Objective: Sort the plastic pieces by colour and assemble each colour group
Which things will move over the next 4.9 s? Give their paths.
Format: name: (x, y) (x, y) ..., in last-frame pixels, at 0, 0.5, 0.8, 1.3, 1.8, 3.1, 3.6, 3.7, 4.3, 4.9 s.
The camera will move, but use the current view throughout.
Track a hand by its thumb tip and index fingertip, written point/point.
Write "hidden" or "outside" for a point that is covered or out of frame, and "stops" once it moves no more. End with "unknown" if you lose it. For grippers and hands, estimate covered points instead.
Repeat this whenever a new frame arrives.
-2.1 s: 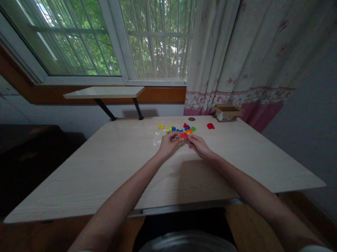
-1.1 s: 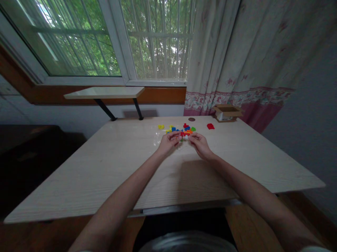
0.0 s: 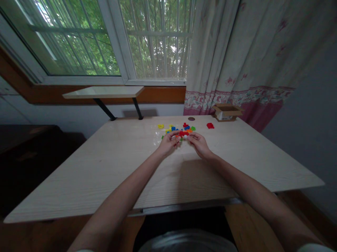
red plastic piece: (184, 134) (185, 134) (185, 135) (185, 135) (185, 135) (212, 130) stops
left hand: (183, 137)/(182, 132) (183, 138)/(183, 132) (184, 139)/(182, 133) (182, 139)/(181, 134) (182, 139)/(181, 133) (177, 139)/(179, 136) stops
right hand: (187, 137)/(188, 135) (187, 136)/(187, 133) (187, 137)/(187, 133) (186, 137)/(186, 133) (187, 137)/(186, 133) (214, 130)/(214, 128) (215, 130)/(214, 129) (215, 130)/(213, 129) (215, 130)/(213, 129) (215, 130)/(212, 125)

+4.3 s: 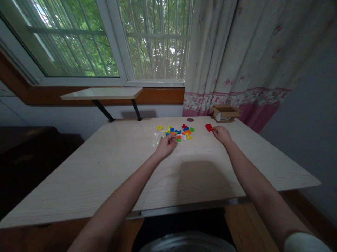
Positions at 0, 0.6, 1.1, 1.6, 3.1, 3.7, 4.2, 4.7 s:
red stepped plastic piece: (184, 126) (184, 126) (184, 126) (184, 126) (184, 126) (184, 126) (183, 126) (182, 135)
right hand: (214, 131)/(211, 129) (213, 131)/(211, 126) (214, 131)/(208, 126) (214, 131)/(210, 125) (214, 131)/(211, 129) (187, 127)/(186, 125) (185, 125)/(183, 125) (184, 135)/(183, 136)

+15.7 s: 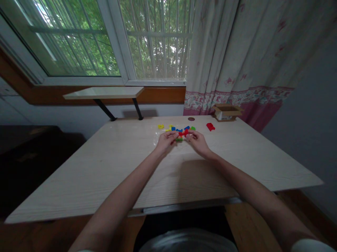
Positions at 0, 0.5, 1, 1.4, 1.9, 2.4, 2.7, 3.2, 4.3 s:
small red plastic piece: (180, 134) (173, 138) hidden hidden hidden hidden hidden hidden hidden
red stepped plastic piece: (186, 132) (187, 131) (203, 123) (215, 127) (214, 132) stops
right hand: (186, 135)/(185, 133) (189, 133)/(186, 135) (204, 123)/(203, 125) (218, 126)/(217, 128) (217, 130)/(218, 132) (218, 132)/(217, 132) (218, 132)/(216, 131) stops

